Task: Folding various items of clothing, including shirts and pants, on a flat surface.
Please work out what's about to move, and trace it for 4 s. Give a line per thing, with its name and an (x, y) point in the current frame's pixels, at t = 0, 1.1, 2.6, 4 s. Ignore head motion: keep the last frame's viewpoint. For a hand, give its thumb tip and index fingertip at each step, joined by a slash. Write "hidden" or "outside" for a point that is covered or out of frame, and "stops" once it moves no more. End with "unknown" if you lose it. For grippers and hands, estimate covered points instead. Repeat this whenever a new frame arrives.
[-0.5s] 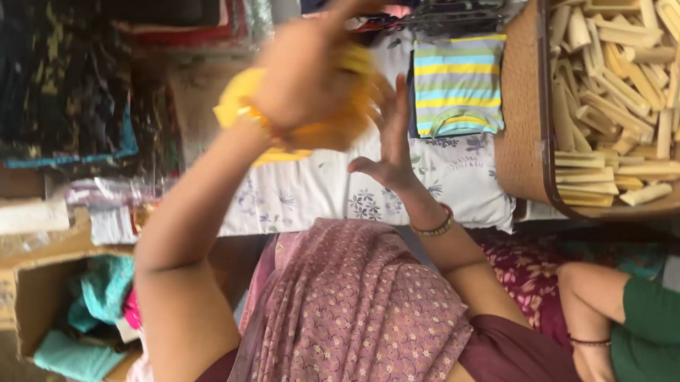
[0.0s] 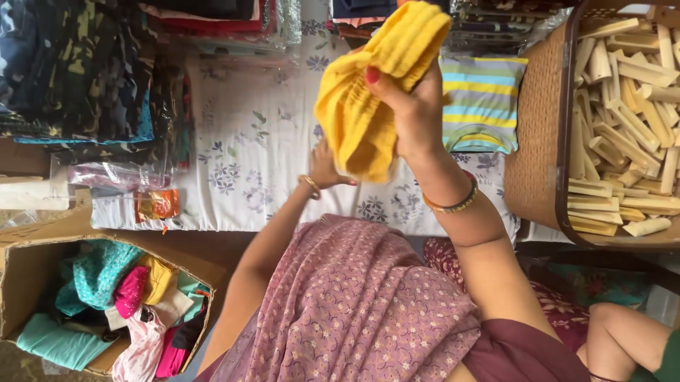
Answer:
yellow pants: (374, 90) (351, 115) (329, 147) (316, 133)
left hand: (349, 177)/(332, 130) (278, 149)/(272, 128) (258, 188)/(261, 176) (228, 120)/(222, 115)
right hand: (379, 70)/(407, 22) (425, 116)/(433, 95) (429, 143)/(426, 125) (414, 136)/(412, 127)

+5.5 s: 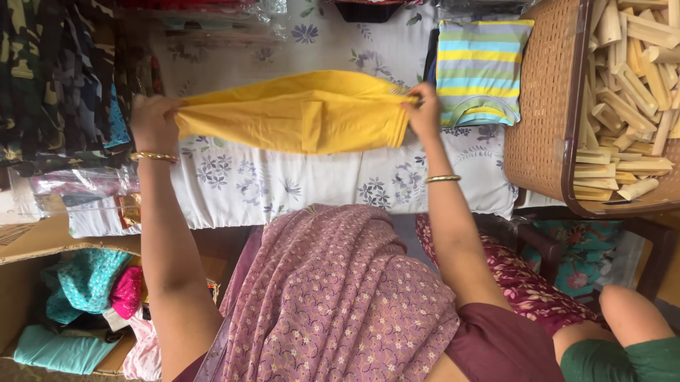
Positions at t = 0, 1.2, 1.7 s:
yellow pants: (301, 112) (316, 114) (316, 117)
left hand: (173, 112)/(183, 105) (224, 136)/(199, 131) (219, 133)/(202, 130)
right hand: (401, 104)/(411, 94) (410, 135)/(412, 121) (400, 163)/(406, 144)

